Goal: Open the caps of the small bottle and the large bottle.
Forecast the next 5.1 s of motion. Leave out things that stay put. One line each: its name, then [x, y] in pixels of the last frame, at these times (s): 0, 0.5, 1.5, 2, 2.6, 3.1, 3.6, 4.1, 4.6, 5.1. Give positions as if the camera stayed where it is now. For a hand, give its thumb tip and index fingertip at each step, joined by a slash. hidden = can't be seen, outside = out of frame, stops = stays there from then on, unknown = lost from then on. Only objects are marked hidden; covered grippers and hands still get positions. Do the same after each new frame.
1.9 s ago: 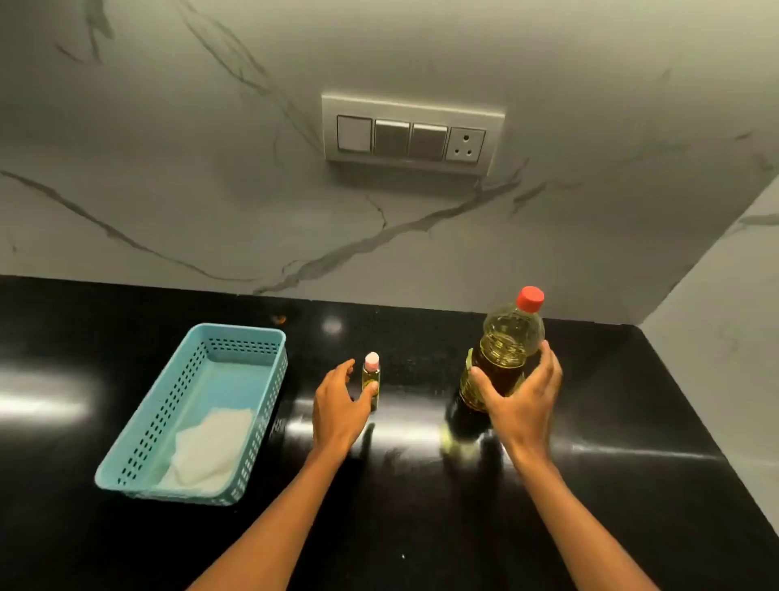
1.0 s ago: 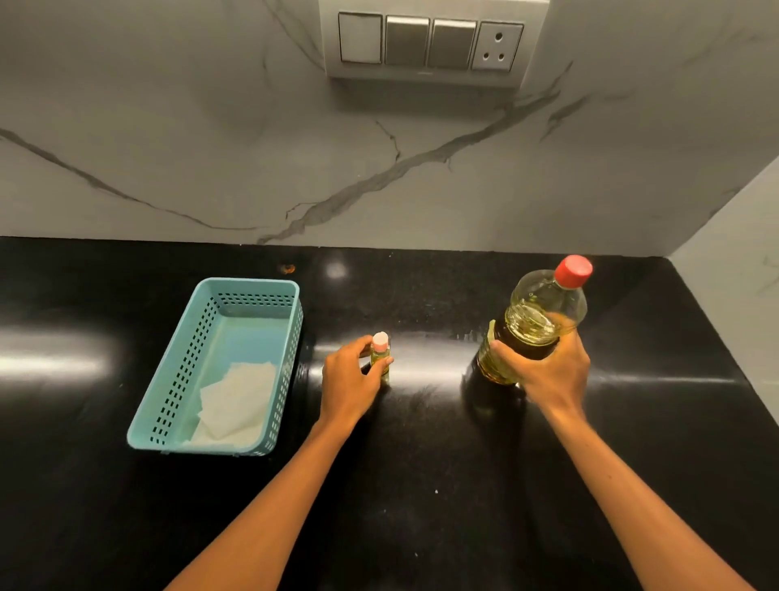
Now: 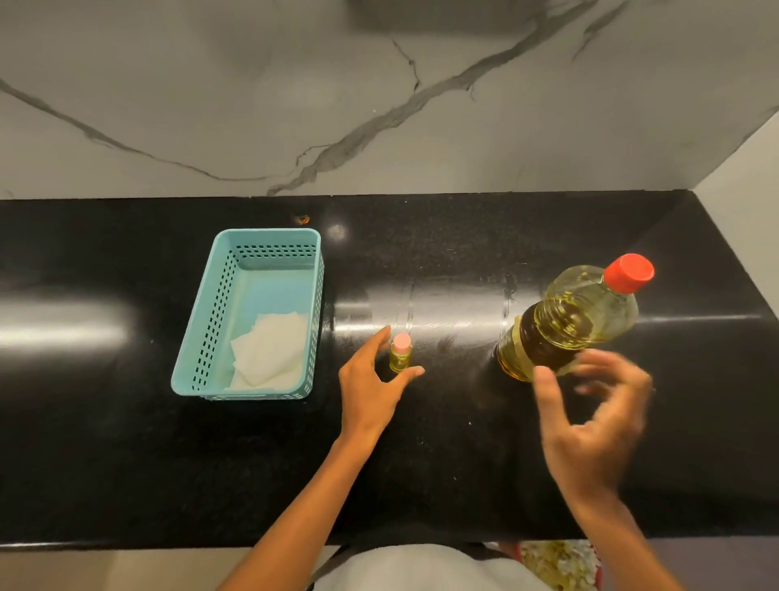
small glass bottle: [399, 358] [403, 370] [400, 374] [400, 377] [399, 376] [398, 373] [397, 376] [377, 353] stops
small pink cap: [402, 341] [417, 358] [421, 359] [420, 362] [420, 363] [419, 357] [419, 362] [432, 334] [437, 360] [441, 363]
left hand: [422, 367]/[393, 331] [423, 370]/[425, 352] [421, 379]/[418, 353] [421, 381]/[418, 358] [419, 381]/[415, 355] [413, 378]/[411, 351] [413, 381]/[410, 358] [400, 365]/[390, 339] [393, 365]/[383, 338] [535, 345]/[500, 279]
right hand: [524, 371]/[558, 352] [403, 356]/[410, 351] [422, 361]/[418, 339] [421, 364]/[421, 354] [424, 374]/[409, 357] [415, 385]/[401, 339] [409, 381]/[405, 345] [430, 340]/[427, 326] [430, 369]/[430, 347] [628, 255]/[652, 239]

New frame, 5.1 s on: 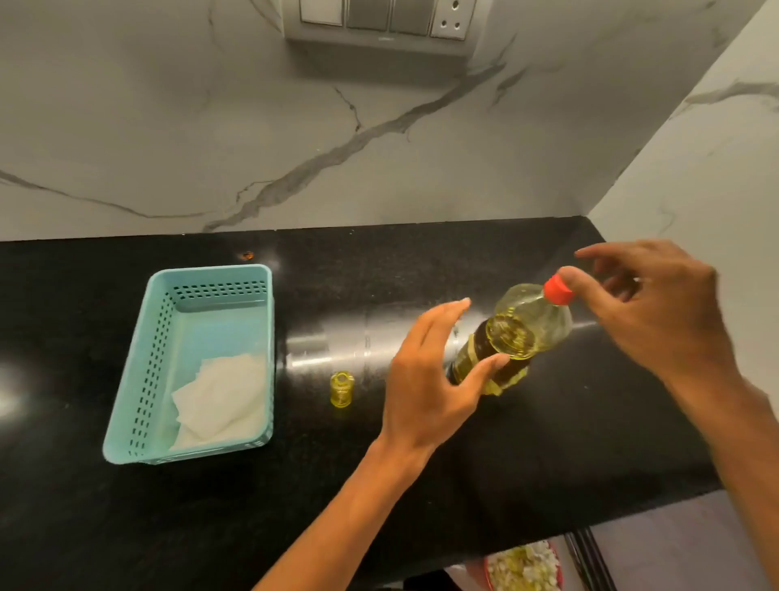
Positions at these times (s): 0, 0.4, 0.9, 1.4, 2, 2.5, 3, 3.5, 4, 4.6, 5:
large plastic oil bottle: [510, 336] [521, 331] [520, 338] [519, 337] [520, 334] [521, 335] [523, 337] [524, 337] [525, 337] [528, 336] [531, 338]
red bottle cap: [560, 288] [561, 284] [557, 290] [563, 289] [572, 286] [570, 288] [567, 287] [571, 288] [567, 286] [561, 348] [551, 370]
left hand: [501, 357]/[461, 300] [571, 321]/[531, 281] [570, 325]/[532, 281] [565, 326]/[526, 282] [569, 324]/[527, 281] [572, 324]/[526, 279] [571, 323]/[526, 279] [571, 322]/[530, 280] [570, 321]/[526, 276] [577, 325]/[528, 277] [571, 325]/[534, 277]
right hand: [566, 272]/[581, 257] [564, 296]/[558, 276] [579, 309]/[559, 294] [577, 307]/[558, 295] [587, 308]/[557, 285] [585, 303]/[560, 284] [582, 303]/[556, 288] [579, 304]/[554, 288] [577, 312]/[555, 293] [553, 356]/[558, 351] [546, 378]/[549, 367]

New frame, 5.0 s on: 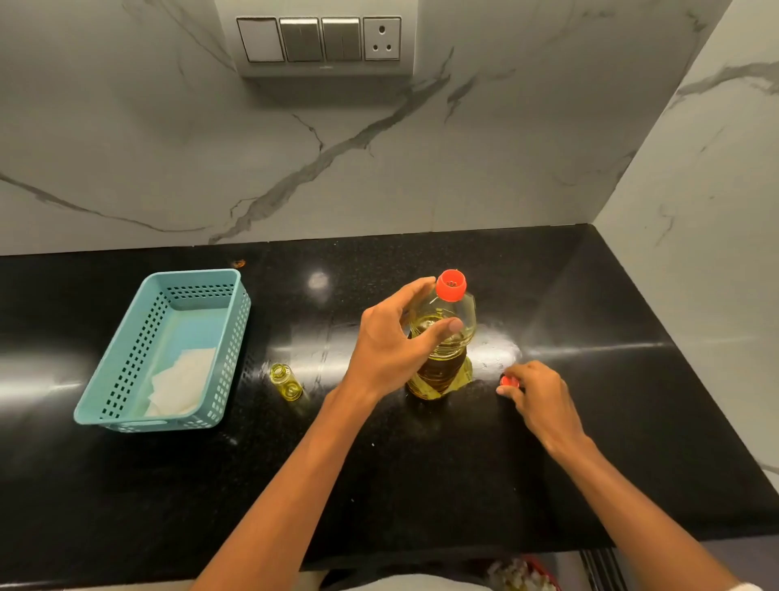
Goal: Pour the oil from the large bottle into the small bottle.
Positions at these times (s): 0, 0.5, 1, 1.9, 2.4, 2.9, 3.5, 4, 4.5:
small glass bottle: [286, 383] [286, 383] [284, 368] [313, 291] [308, 298] stops
large plastic oil bottle: [441, 340] [438, 339] [434, 336] [419, 283] [426, 270] [429, 264] [436, 260] stops
left hand: [460, 324]/[439, 277] [289, 387]/[255, 365] [299, 371]/[288, 356] [330, 296]/[318, 269] [324, 303]/[311, 277] stops
right hand: [498, 390]/[506, 379] [431, 370]/[469, 313] [402, 330]/[442, 306] [390, 317]/[402, 261] [406, 315]/[405, 247] [409, 309]/[406, 241] [419, 310]/[413, 240] stops

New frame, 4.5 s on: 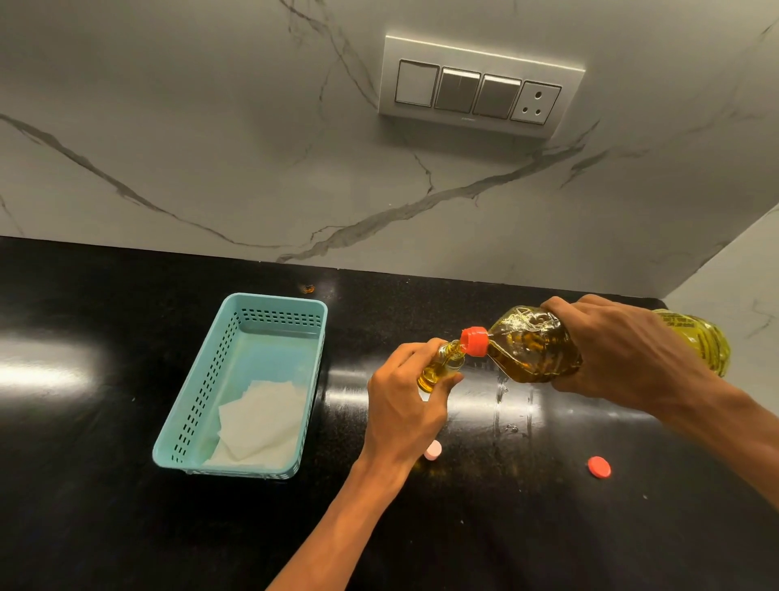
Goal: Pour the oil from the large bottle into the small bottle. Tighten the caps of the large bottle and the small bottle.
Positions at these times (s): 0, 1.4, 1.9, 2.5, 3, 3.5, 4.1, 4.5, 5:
small glass bottle: [441, 366] [436, 371] [435, 371] [435, 367] [435, 369] [376, 402] [376, 418] [378, 420] [382, 422]
large plastic oil bottle: [593, 345] [591, 350] [589, 350] [575, 358] [533, 381] [567, 402] [559, 406] stops
left hand: [462, 376]/[445, 343] [458, 381]/[443, 347] [456, 380]/[444, 348] [458, 376]/[443, 345] [457, 377]/[443, 344] [397, 409]/[383, 382] [393, 428]/[386, 405] [395, 438]/[375, 395] [441, 441]/[410, 392]
right hand: [565, 398]/[565, 315] [562, 407]/[561, 323] [562, 404]/[561, 320] [540, 405]/[540, 331] [507, 425]/[517, 354] [533, 387]/[583, 364] [534, 391]/[576, 378] [526, 402]/[583, 375] [581, 464]/[606, 429]

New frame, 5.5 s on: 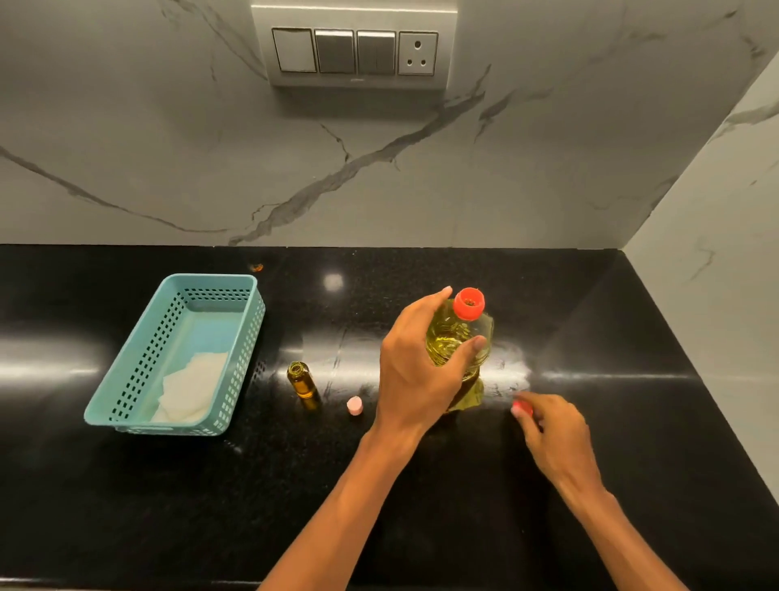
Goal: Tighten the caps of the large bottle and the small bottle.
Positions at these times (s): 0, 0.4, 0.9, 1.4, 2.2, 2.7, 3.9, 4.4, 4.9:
red bottle cap: [522, 407] [475, 286] [464, 293] [452, 292] [454, 290] [459, 293] [454, 296] [453, 290] [461, 283]
left hand: [483, 337]/[450, 290] [492, 348]/[455, 295] [487, 354]/[459, 297] [484, 347]/[455, 294] [484, 349]/[455, 297] [482, 350]/[454, 293] [483, 348]/[461, 300] stops
right hand: [517, 405]/[518, 392] [480, 302]/[466, 273] [452, 314]/[470, 292] [440, 301]/[479, 305] [432, 300]/[473, 298] [437, 294]/[473, 293] [437, 300]/[469, 289] [423, 293]/[481, 300] [444, 269]/[496, 296]

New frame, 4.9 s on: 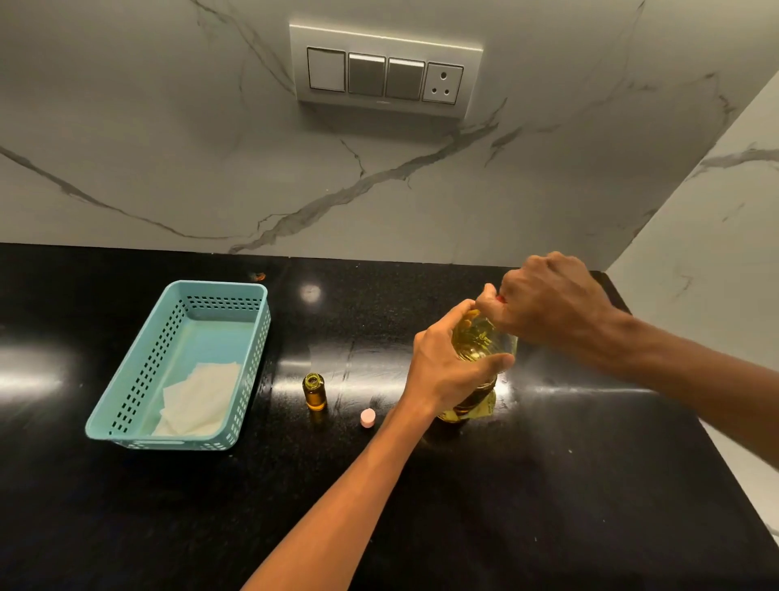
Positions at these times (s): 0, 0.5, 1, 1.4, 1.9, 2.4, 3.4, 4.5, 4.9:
small pink cap: [368, 418] [368, 418] [368, 418] [368, 418] [368, 418] [363, 413] [312, 378] stops
large plastic oil bottle: [477, 361] [482, 365] [473, 352] [467, 303] [462, 289] stops
red bottle cap: [500, 299] [510, 312] [499, 297] [490, 248] [484, 230] stops
left hand: [517, 359]/[486, 300] [513, 366]/[487, 306] [389, 366]/[387, 348] [307, 390]/[307, 379] [292, 404]/[284, 381] [317, 406]/[295, 369] [323, 394]/[318, 375] stops
right hand: [478, 285]/[527, 312] [510, 375]/[514, 357] [444, 381]/[481, 350] [438, 332]/[476, 311] [437, 321]/[485, 303] [358, 410]/[353, 392] [304, 395]/[296, 370] [309, 385]/[297, 381] [291, 392]/[295, 362]

